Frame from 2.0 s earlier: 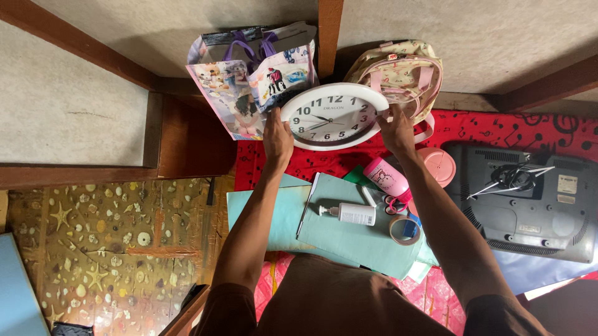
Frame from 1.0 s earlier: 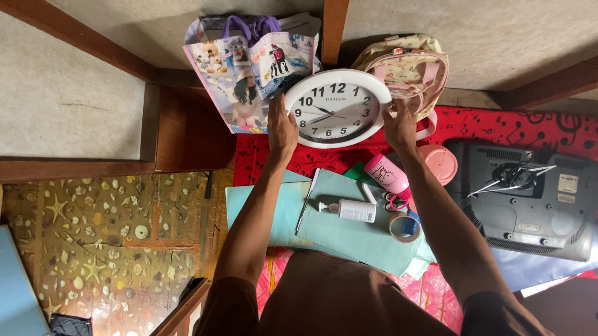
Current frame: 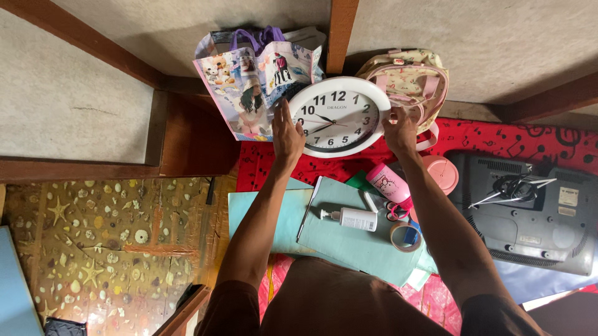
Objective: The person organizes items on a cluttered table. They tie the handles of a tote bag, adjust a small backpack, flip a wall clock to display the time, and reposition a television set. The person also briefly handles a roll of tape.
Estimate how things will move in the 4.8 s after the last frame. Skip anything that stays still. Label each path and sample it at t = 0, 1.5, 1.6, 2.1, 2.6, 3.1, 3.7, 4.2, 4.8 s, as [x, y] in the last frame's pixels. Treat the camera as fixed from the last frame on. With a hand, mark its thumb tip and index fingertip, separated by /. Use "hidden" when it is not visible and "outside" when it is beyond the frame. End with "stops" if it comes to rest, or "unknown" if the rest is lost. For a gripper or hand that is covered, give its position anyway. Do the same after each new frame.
pink brush with black bristles: hidden hidden hidden hidden hidden [440, 252] [440, 252] [443, 249] [443, 264]
left hand: [298, 123]/[282, 99] [306, 153]/[288, 135] [306, 153]/[289, 134] [305, 152]/[289, 134] [304, 152]/[286, 134] [310, 168]/[297, 154] [375, 219]/[380, 207] [390, 232]/[398, 219] [396, 233]/[405, 221]
right hand: [384, 120]/[392, 110] [378, 132]/[393, 114] [377, 132]/[392, 113] [377, 133]/[390, 115] [380, 140]/[397, 123] [366, 188]/[370, 176] [442, 252]/[446, 248] [448, 261]/[459, 256] [455, 290]/[462, 281]

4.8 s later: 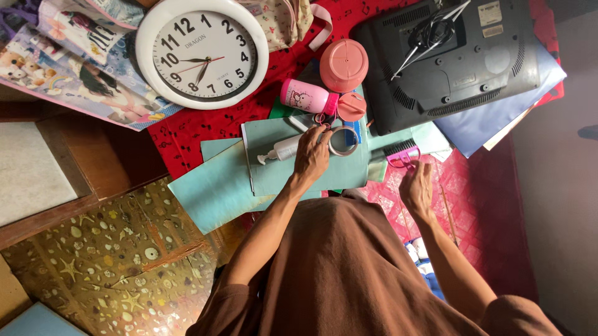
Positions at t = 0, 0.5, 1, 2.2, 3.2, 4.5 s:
white oval wall clock: [202, 52] [202, 52] [202, 52] [216, 63] [210, 62] [201, 62]
pink brush with black bristles: [402, 155] [336, 135] [269, 99] [221, 33] [194, 67] [285, 32]
left hand: [327, 146]/[330, 131] [315, 139]/[316, 120] [260, 131]/[249, 117] [200, 109]/[183, 103] [197, 109]/[183, 101] [195, 109]/[177, 101]
right hand: [409, 172]/[413, 162] [347, 142]/[344, 137] [273, 105]/[273, 99] [219, 46]/[220, 37] [194, 70]/[188, 64] [278, 54]/[277, 46]

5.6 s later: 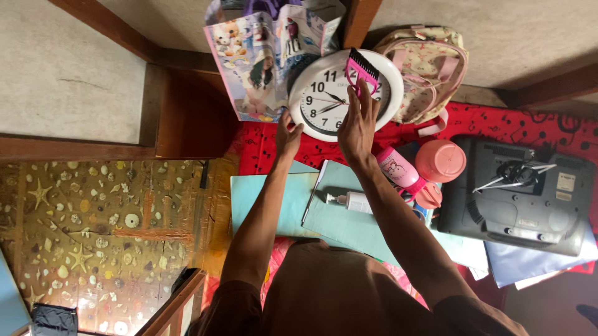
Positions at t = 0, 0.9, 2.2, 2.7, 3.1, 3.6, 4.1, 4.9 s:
pink brush with black bristles: [362, 74] [310, 130] [380, 129] [321, 98] [392, 89] [315, 108] [406, 117] [345, 116]
left hand: [301, 125]/[288, 109] [286, 136]/[276, 123] [299, 138]/[291, 125] [299, 131]/[290, 115] stops
right hand: [351, 107]/[350, 87] [311, 159]/[304, 146] [387, 147]/[385, 138] [338, 107]/[335, 101] [405, 107]/[405, 100] [332, 120]/[329, 113] [407, 134]/[409, 129] [355, 128]/[357, 123]

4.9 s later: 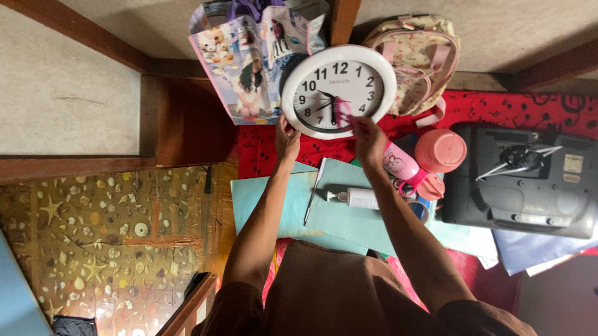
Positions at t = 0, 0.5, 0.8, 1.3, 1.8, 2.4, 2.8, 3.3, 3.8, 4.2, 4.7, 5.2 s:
pink brush with black bristles: [342, 113] [337, 127] [323, 125] [406, 106] [407, 107] [368, 129] [344, 138] [376, 130] [354, 137] [307, 132] [342, 139] [357, 137]
right hand: [354, 124]/[355, 119] [350, 141]/[349, 134] [340, 135]/[336, 128] [413, 122]/[412, 118] [414, 123]/[414, 117] [369, 150]/[365, 141] [351, 157]/[343, 148] [376, 156]/[371, 140] [359, 156]/[348, 146] [316, 157]/[306, 145] [346, 163]/[339, 152] [366, 154]/[360, 145]

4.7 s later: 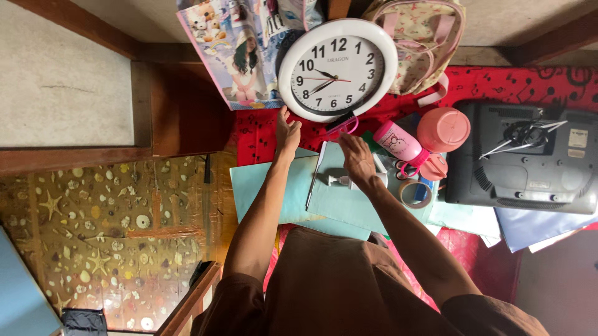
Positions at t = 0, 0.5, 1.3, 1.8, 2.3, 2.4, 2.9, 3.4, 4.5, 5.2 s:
pink brush with black bristles: [342, 124] [357, 122] [374, 115] [373, 112] [376, 112] [378, 113] [370, 141] [365, 156] [390, 209] [414, 214]
roll of brown tape: [415, 194] [415, 194] [415, 194] [415, 194] [415, 194] [415, 194] [415, 194] [415, 194] [415, 194] [434, 198]
left hand: [298, 123]/[285, 105] [297, 119]/[283, 102] [299, 114]/[287, 97] [299, 110]/[287, 95] [296, 106]/[285, 93] [295, 107]/[284, 93] [296, 107]/[282, 93] [298, 109]/[282, 96] [388, 187]/[394, 172] [430, 208]/[439, 195]
right hand: [347, 149]/[339, 138] [367, 138]/[360, 130] [390, 96]/[389, 80] [389, 92]/[387, 75] [393, 95]/[396, 77] [394, 97]/[396, 81] [392, 127]/[392, 115] [387, 143]/[387, 138] [418, 220]/[419, 217] [425, 225]/[432, 212]

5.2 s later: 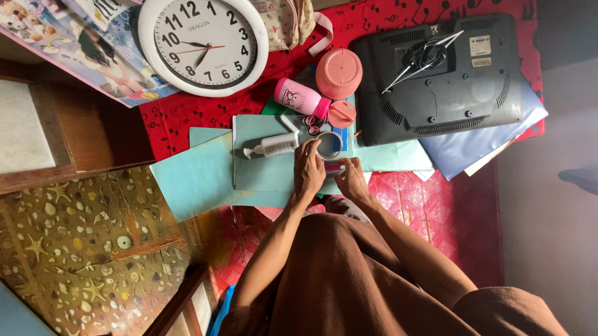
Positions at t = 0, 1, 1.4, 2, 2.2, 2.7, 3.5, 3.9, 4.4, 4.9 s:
pink brush with black bristles: [334, 169] [319, 176] [313, 179] stops
roll of brown tape: [328, 146] [320, 142] [321, 156] stops
left hand: [318, 155]/[318, 139] [335, 144]/[341, 129] [363, 146]/[365, 130] [389, 154]/[379, 151] [389, 153]/[382, 152] [386, 143]/[380, 148] [371, 136]/[370, 148] [369, 137]/[366, 144] stops
right hand: [337, 176]/[340, 161] [345, 166]/[344, 154] [415, 141]/[420, 135] [482, 123]/[490, 123] [484, 124]/[491, 127] [480, 121]/[493, 127] [492, 120]/[521, 119] [496, 121]/[518, 113] [496, 118]/[517, 114] [500, 108]/[514, 107]

